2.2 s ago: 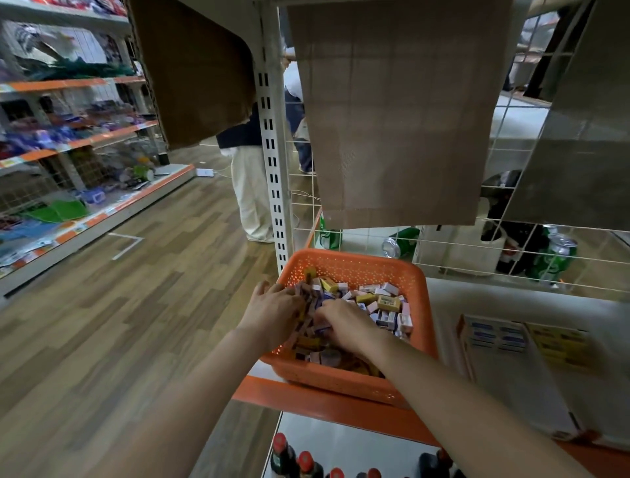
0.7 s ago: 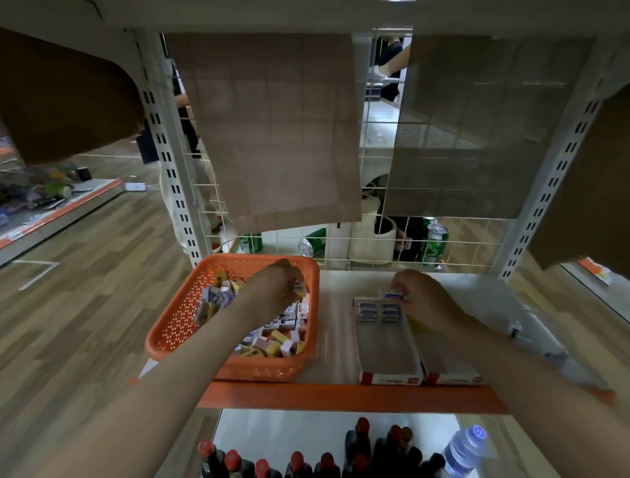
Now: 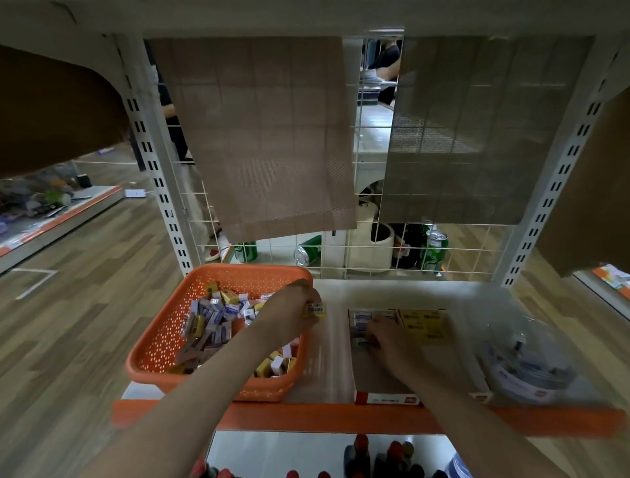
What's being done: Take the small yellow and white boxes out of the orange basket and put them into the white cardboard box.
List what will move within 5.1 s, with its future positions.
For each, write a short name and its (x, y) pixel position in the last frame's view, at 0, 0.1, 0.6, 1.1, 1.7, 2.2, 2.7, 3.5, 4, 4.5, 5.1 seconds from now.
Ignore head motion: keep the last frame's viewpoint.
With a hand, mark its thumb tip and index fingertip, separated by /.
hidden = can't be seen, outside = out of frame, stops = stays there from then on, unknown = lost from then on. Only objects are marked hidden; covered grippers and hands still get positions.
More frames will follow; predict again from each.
small yellow box: (317, 309) (317, 308) (335, 308) (391, 312) (434, 312) (452, 298) (455, 299) (437, 328) hidden hidden (427, 338)
left hand: (316, 311)/(322, 296) (316, 311)/(323, 296) (333, 320)/(332, 301) (382, 316)/(377, 299) (410, 323)/(407, 302) (418, 335)/(415, 322) (423, 357)/(412, 332) (421, 359)/(411, 334) (422, 359)/(411, 338) (425, 357)/(412, 335) (238, 304)/(245, 284)
right hand: (366, 337)/(364, 336) (366, 334)/(364, 334) (355, 342)/(355, 325) (390, 328)/(396, 308) (431, 323)/(436, 305) (442, 309)/(460, 301) (443, 310)/(448, 293) (441, 326)/(432, 315) (432, 328)/(425, 317) (441, 327)/(433, 325) (281, 321)/(271, 310)

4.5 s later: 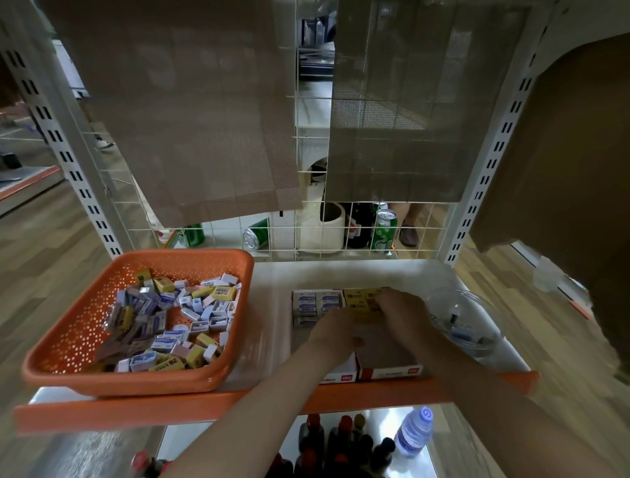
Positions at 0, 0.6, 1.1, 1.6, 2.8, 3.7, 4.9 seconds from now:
small white and pink box: hidden hidden hidden (183, 324) (254, 291) (441, 303) hidden
small white and blue box: hidden hidden hidden hidden (221, 299) (370, 308) (347, 310)
left hand: (365, 335)/(354, 314) (161, 292)/(171, 270) (126, 319)/(144, 299) (157, 336)/(166, 324) (222, 297)/(222, 288) (370, 312)/(370, 296) (301, 317)/(303, 304)
right hand: (382, 305)/(375, 303) (211, 308)/(201, 297) (176, 355)/(176, 346) (186, 331)/(174, 321) (246, 302)/(240, 288) (423, 314)/(420, 293) (342, 317)/(339, 307)

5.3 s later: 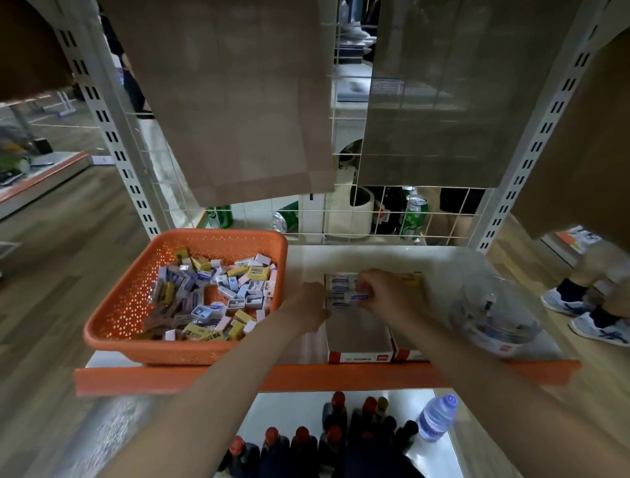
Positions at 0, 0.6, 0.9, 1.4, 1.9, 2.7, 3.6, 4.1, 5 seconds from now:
small white and blue box: (358, 296) (345, 300) (352, 298) (363, 295) stops
small yellow box: hidden hidden hidden hidden hidden (203, 308) (310, 267) (422, 283) (414, 285)
small white and pink box: hidden hidden hidden hidden hidden hidden (253, 275) (335, 278) (346, 286)
left hand: (330, 306)/(327, 296) (327, 312)/(327, 301) (326, 296)/(326, 291) (192, 276)/(206, 266) (154, 298)/(165, 296) (162, 307)/(164, 305) (255, 274)/(259, 266) (338, 279)/(342, 268) (352, 291)/(356, 265)
right hand: (356, 302)/(357, 294) (344, 292)/(339, 294) (349, 292)/(343, 293) (252, 282)/(246, 274) (201, 329)/(196, 319) (200, 317)/(207, 304) (314, 280)/(308, 265) (423, 291)/(420, 274) (412, 286)/(407, 280)

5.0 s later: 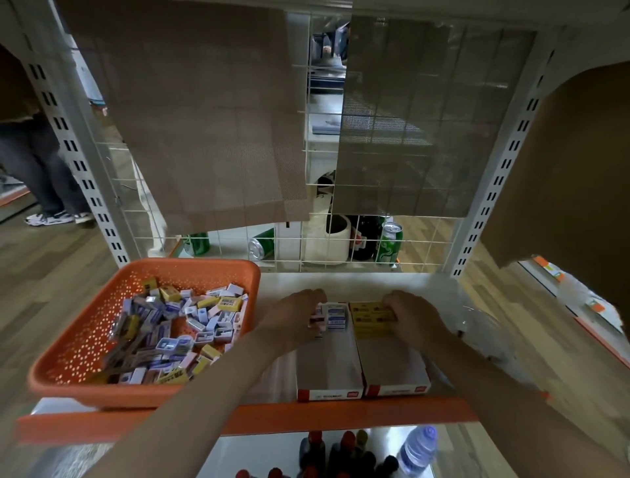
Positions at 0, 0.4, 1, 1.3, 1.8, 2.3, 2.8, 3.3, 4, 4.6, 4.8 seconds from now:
small white and pink box: (317, 318) (339, 324) (470, 325) (474, 322) hidden hidden hidden hidden hidden hidden hidden
small white and pink box: hidden hidden hidden hidden hidden hidden hidden hidden (224, 312) (348, 301) (433, 310)
small white and light blue box: hidden hidden hidden hidden hidden hidden hidden hidden (179, 326) (277, 302) (336, 312)
left hand: (323, 324)/(328, 296) (345, 326)/(350, 275) (367, 333)/(368, 317) (372, 334)/(375, 316) (285, 303)/(294, 287) (153, 329)/(167, 311) (150, 329)/(165, 309) (154, 334)/(167, 318) (178, 324)/(189, 313) (279, 303)/(287, 289) (341, 312)/(346, 295)
right hand: (385, 317)/(380, 309) (335, 339)/(337, 324) (471, 336)/(468, 321) (464, 325)/(456, 314) (318, 300)/(311, 290) (198, 333)/(193, 321) (197, 349)/(182, 340) (190, 339)/(184, 339) (217, 316)/(207, 300) (339, 314)/(339, 295) (422, 322)/(422, 306)

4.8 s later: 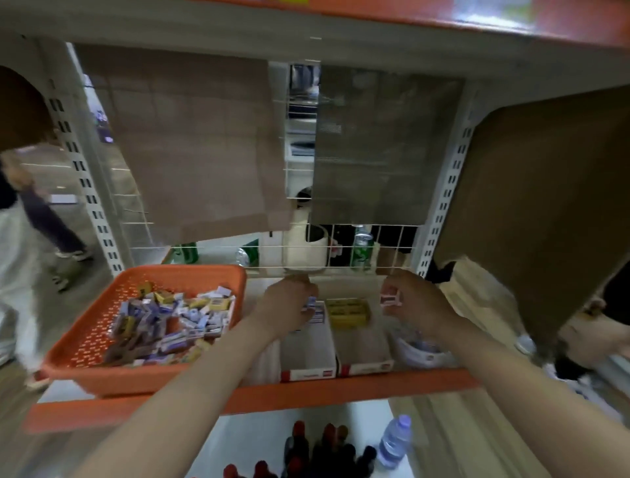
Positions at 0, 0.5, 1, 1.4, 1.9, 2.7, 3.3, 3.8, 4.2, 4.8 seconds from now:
small white and pink box: (391, 298) (434, 313) hidden hidden hidden hidden hidden hidden hidden hidden
small white and light blue box: (311, 303) (361, 310) (366, 307) (395, 302) (407, 297) hidden hidden hidden hidden hidden
left hand: (315, 302)/(320, 288) (368, 307)/(369, 295) (372, 315)/(375, 272) (357, 316)/(367, 286) (358, 316)/(367, 291) (358, 314)/(370, 292) (194, 303)/(205, 285) (129, 319)/(141, 309) (127, 328)/(141, 319) (147, 334)/(153, 332)
right hand: (382, 308)/(382, 295) (427, 321)/(426, 307) (364, 315)/(366, 303) (395, 311)/(397, 299) (400, 302)/(400, 295) (423, 320)/(413, 305) (255, 306)/(245, 301) (186, 333)/(177, 331) (192, 334)/(180, 334) (190, 313)/(186, 306)

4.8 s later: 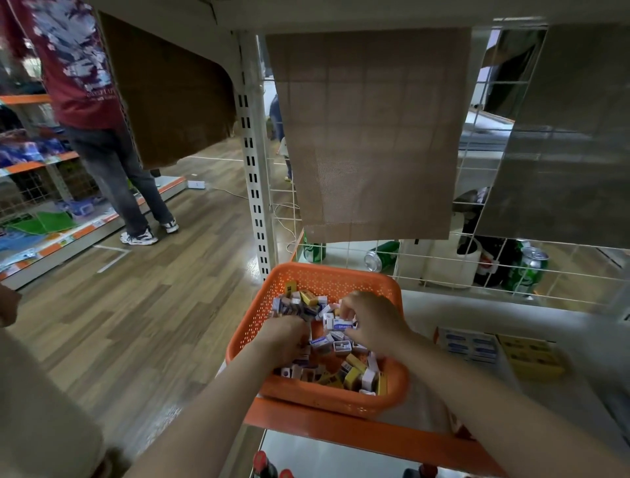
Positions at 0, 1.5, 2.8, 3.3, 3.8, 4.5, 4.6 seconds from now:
small white and blue box: (344, 324) (474, 323) (459, 345) (460, 363) stops
small white and blue box: hidden (423, 320) (446, 338) (507, 343) (516, 356) (484, 363) (484, 364)
left hand: (300, 338)/(303, 335) (425, 322)/(427, 309) (449, 337)/(449, 327) (470, 345)/(474, 315) (449, 349)/(452, 325) (444, 343)/(445, 323) (444, 344)/(444, 324)
right hand: (345, 325)/(341, 316) (481, 336)/(481, 324) (454, 349)/(456, 333) (487, 349)/(496, 339) (499, 367)/(505, 354) (483, 361)/(480, 346) (481, 363)/(476, 347)

